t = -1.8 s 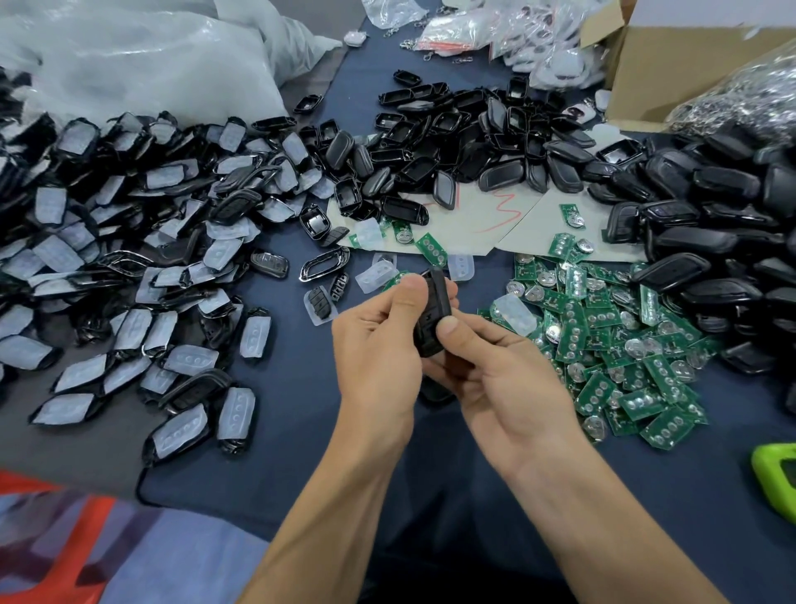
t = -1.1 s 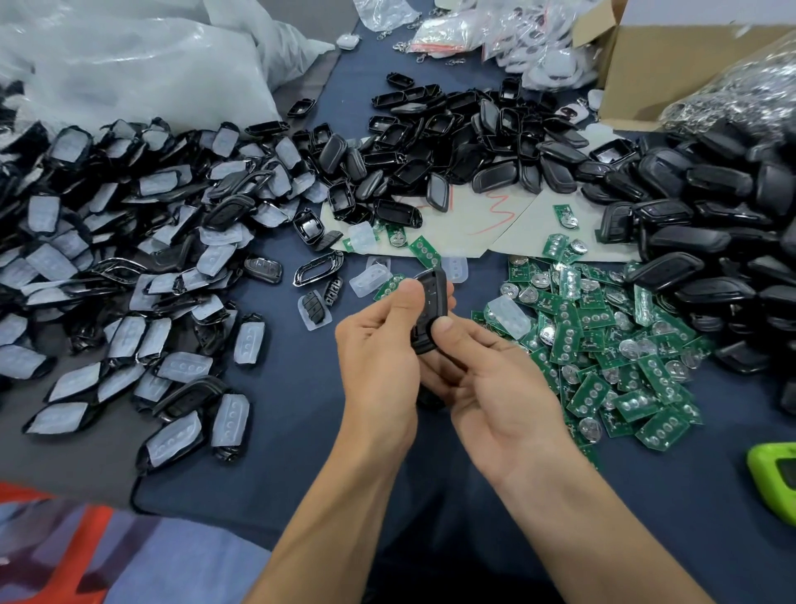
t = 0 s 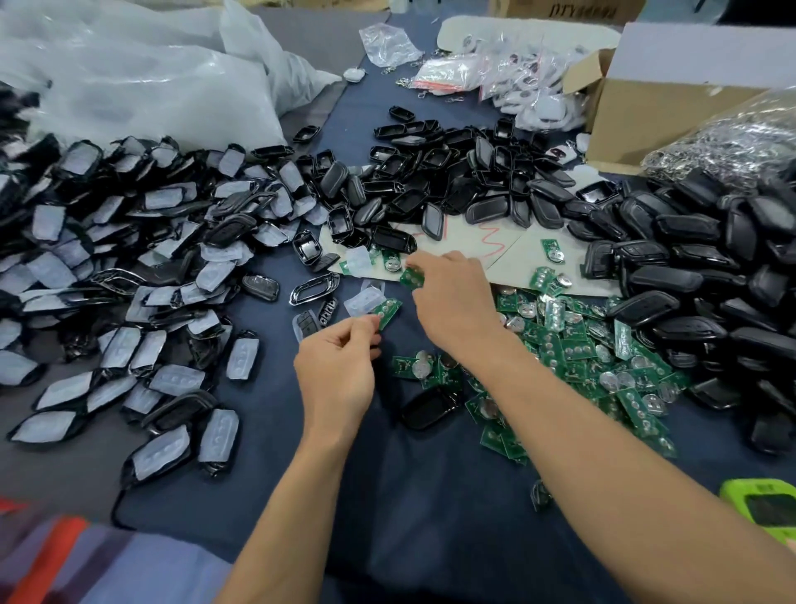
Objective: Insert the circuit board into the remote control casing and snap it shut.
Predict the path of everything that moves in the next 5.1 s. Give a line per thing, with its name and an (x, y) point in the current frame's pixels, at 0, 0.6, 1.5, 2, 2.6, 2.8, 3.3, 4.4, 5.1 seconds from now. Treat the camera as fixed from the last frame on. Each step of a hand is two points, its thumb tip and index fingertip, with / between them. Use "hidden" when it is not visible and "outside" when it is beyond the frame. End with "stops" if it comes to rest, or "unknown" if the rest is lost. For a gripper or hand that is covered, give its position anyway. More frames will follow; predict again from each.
green circuit board: (412, 276) (342, 306) (370, 309) (435, 324) (461, 312) (453, 312) (440, 324) (458, 338) (447, 344)
black remote back shell: (393, 239) (393, 239) (427, 338) (421, 333) (427, 329) (412, 318) (415, 311) (438, 330) (437, 335)
left hand: (363, 319)/(384, 316) (334, 299)/(362, 311) (363, 314)/(369, 304) (433, 334)/(430, 300) (421, 330)/(433, 315) (408, 316)/(417, 299) (392, 308)/(411, 291) (416, 343)/(428, 325) (427, 356)/(442, 330)
right hand: (432, 294)/(409, 266) (417, 248)/(399, 258) (417, 337)/(411, 316) (445, 320)/(435, 307) (471, 316)/(462, 295) (461, 319)/(464, 309) (455, 322)/(448, 305) (466, 335)/(465, 324) (455, 334)/(453, 325)

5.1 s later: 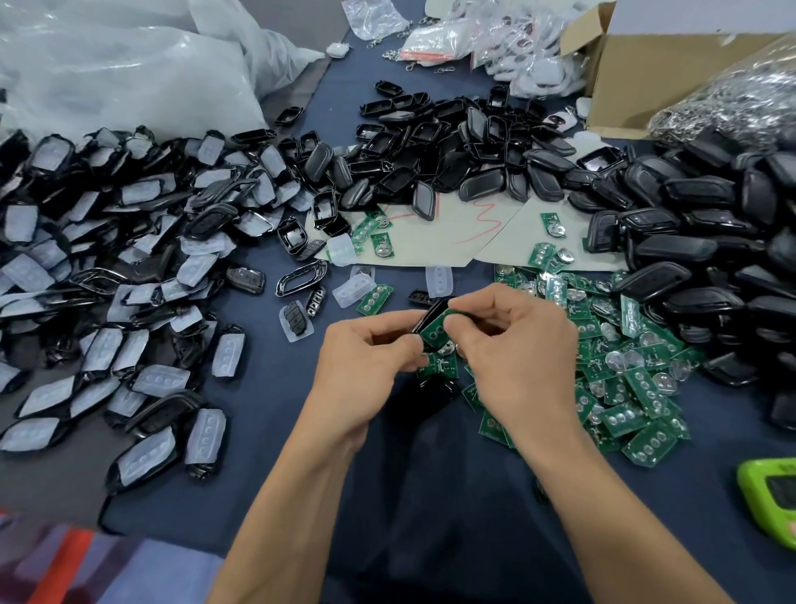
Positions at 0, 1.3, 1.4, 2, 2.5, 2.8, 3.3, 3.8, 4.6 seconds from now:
green circuit board: (437, 330) (363, 330) (303, 317) (132, 354) (283, 337) (331, 331) (380, 332) (374, 335) hidden
black remote back shell: (429, 321) (360, 326) (302, 318) (131, 355) (285, 335) (331, 331) (380, 332) (375, 337) (384, 333)
remote front cover with button pad: (228, 354) (228, 354) (228, 354) (222, 345) (334, 349) (374, 347) (424, 346) (449, 327) (395, 337)
left hand: (421, 344)/(434, 316) (366, 353)/(378, 313) (319, 338)/(317, 317) (157, 367)/(124, 334) (312, 328)/(321, 324) (374, 321)/(374, 332) (430, 319)/(433, 313) (384, 346)/(396, 310) (355, 310)/(417, 303)
right hand: (448, 319)/(445, 309) (373, 331)/(362, 311) (347, 319)/(338, 300) (229, 356)/(228, 327) (331, 372)/(332, 346) (373, 363)/(374, 335) (424, 359)/(403, 337) (454, 331)/(435, 319) (382, 362)/(388, 314)

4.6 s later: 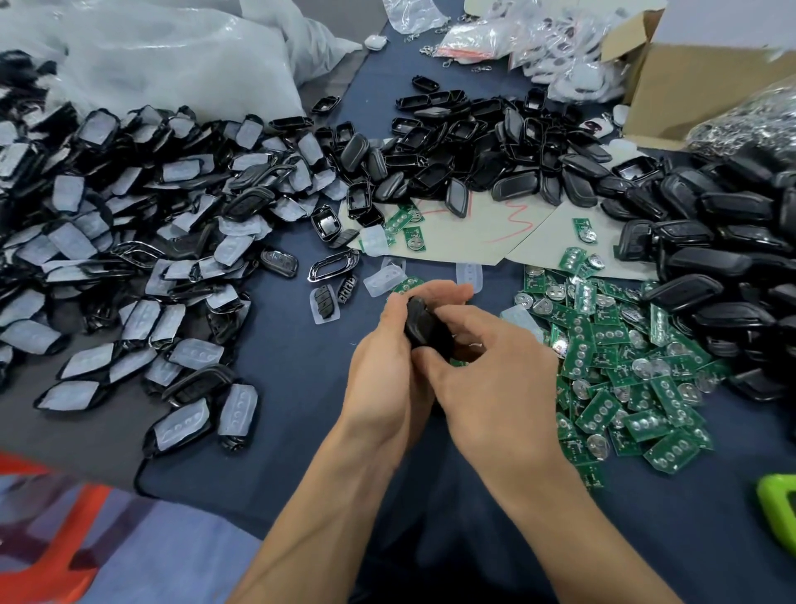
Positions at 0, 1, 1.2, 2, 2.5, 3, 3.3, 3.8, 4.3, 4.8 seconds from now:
green circuit board: hidden (405, 323) (415, 331) (412, 334) (409, 340) (421, 336) hidden hidden hidden hidden
black remote back shell: (419, 324) (405, 327) (415, 335) (412, 334) (409, 340) (420, 335) (427, 334) (439, 320) (453, 322) (453, 335)
remote front cover with button pad: (430, 328) (470, 318) (492, 303) (470, 326) (465, 369) (443, 335) (435, 334) (444, 321) (457, 317) (457, 330)
left hand: (392, 299)/(454, 296) (392, 306)/(412, 287) (401, 311)/(421, 298) (449, 329)/(445, 325) (450, 348)/(456, 339) (417, 337)/(448, 306) (408, 308)/(450, 297) (449, 321)/(472, 282) (437, 313)/(454, 290) (439, 326)/(457, 313)
right hand: (416, 351)/(426, 305) (480, 326)/(452, 315) (502, 317)/(470, 299) (482, 323)/(470, 321) (466, 359)/(440, 372) (450, 348)/(434, 342) (428, 344)/(418, 331) (428, 348)/(426, 323) (460, 348)/(460, 292) (465, 337)/(455, 317)

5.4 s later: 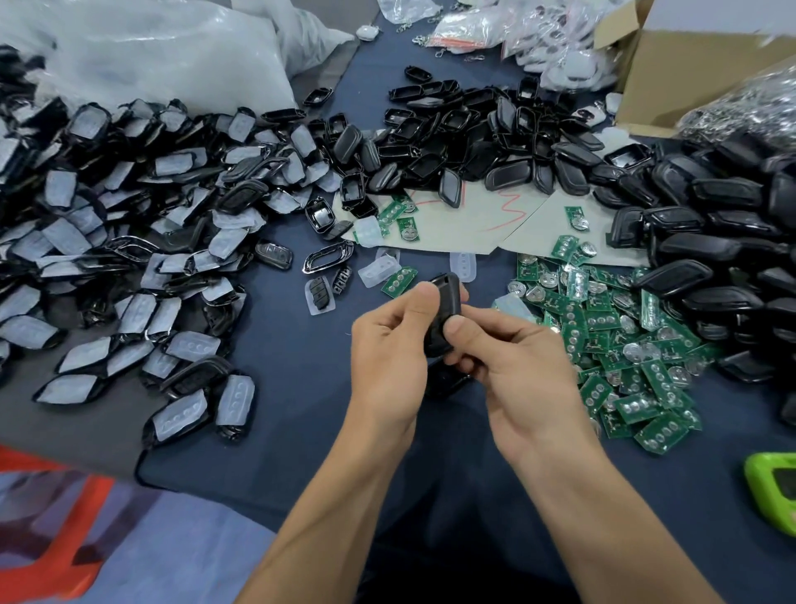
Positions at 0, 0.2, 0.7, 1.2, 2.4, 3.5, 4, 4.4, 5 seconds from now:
black remote back shell: (450, 188) (450, 188) (450, 188) (450, 188) (430, 286) (421, 304) (431, 297) (434, 284) (439, 278)
green circuit board: hidden hidden hidden hidden hidden (485, 336) (467, 298) (486, 296) (477, 278)
translucent silicone button pad: (512, 309) (512, 309) (512, 309) hidden (511, 308) (529, 266) (529, 266) (529, 266) hidden
left hand: (426, 279)/(467, 304) (406, 283)/(457, 305) (386, 287)/(413, 285) (386, 273)/(399, 251) (419, 269)/(447, 264) (407, 295)/(419, 280) (451, 293)/(460, 281) (456, 282)/(470, 278) (429, 267)/(449, 286)
right hand: (442, 327)/(442, 313) (426, 333)/(427, 320) (693, 203)/(647, 204) (473, 247)/(457, 217) (523, 307)/(505, 319) (501, 315)/(487, 313) (470, 316)/(471, 325) (487, 303)/(478, 281) (488, 284)/(489, 276)

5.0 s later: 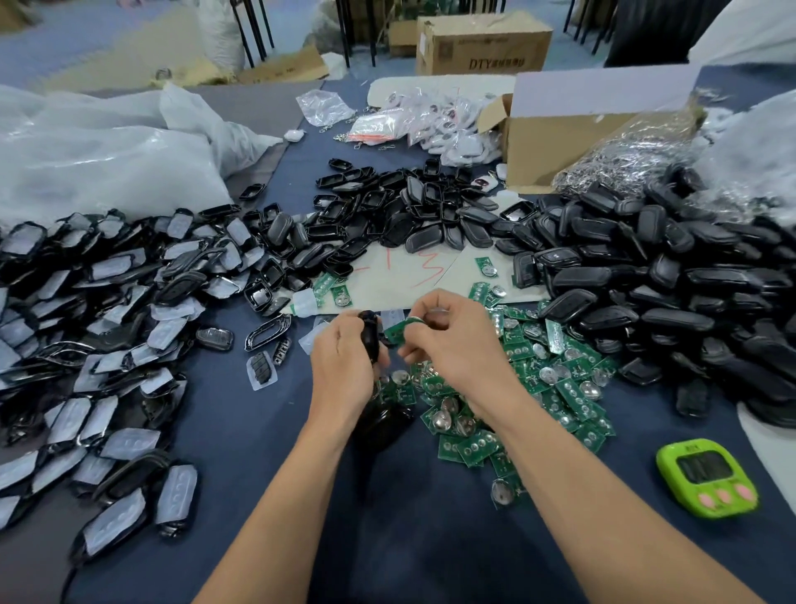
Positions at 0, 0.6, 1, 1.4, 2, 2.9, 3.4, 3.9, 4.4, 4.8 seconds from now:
black remote back shell: (369, 336) (384, 321) (389, 312) (399, 310) (401, 308) (381, 299) (399, 328) (406, 329) (409, 327) (402, 328)
green circuit board: (402, 331) (403, 324) (403, 319) (411, 311) (403, 323) (415, 317) (405, 335) (410, 326) (408, 330) (399, 333)
left hand: (357, 327)/(379, 342) (374, 344)/(384, 312) (396, 334)/(398, 307) (388, 343)/(385, 312) (384, 343)/(380, 319) (376, 313)/(385, 304) (389, 322)/(399, 316) (403, 347)/(405, 322) stops
right hand: (412, 335)/(411, 328) (413, 324)/(413, 318) (409, 315)/(412, 314) (416, 308)/(419, 308) (408, 316)/(407, 316) (419, 312)/(423, 311) (405, 322)/(403, 314) (404, 326)/(406, 309) (405, 327)/(411, 327) (404, 332)/(403, 329)

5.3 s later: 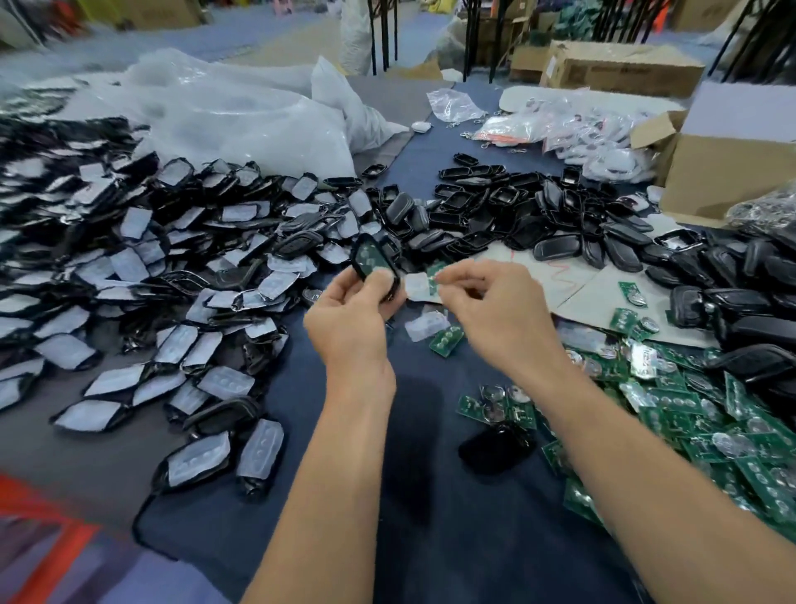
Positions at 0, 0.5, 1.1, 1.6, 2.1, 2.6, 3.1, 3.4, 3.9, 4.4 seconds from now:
black remote back shell: (374, 266) (278, 285) (277, 287) (400, 304) (423, 321) (428, 317) (415, 315) (404, 314) (402, 317) (431, 322)
green circuit board: (374, 264) (277, 281) (275, 284) (400, 298) (427, 311) (428, 312) (416, 311) (405, 310) (402, 316) (432, 322)
remote front cover with button pad: hidden hidden (338, 311) (467, 317) (461, 340) (465, 340) (465, 328) (456, 322) (471, 318) (460, 326)
left hand: (390, 277)/(378, 274) (290, 290)/(266, 266) (289, 297)/(267, 270) (406, 314)/(407, 289) (426, 344)/(451, 313) (453, 332)/(444, 326) (451, 322)/(441, 322) (443, 319)/(432, 315) (407, 296)/(428, 299) (430, 311)/(446, 289)
right hand: (445, 286)/(431, 280) (310, 274)/(274, 273) (346, 313)/(313, 317) (464, 341)/(455, 318) (465, 358)/(462, 329) (463, 362)/(468, 338) (474, 339)/(489, 315) (454, 344)/(462, 312) (467, 339)/(455, 315) (458, 348)/(446, 315)

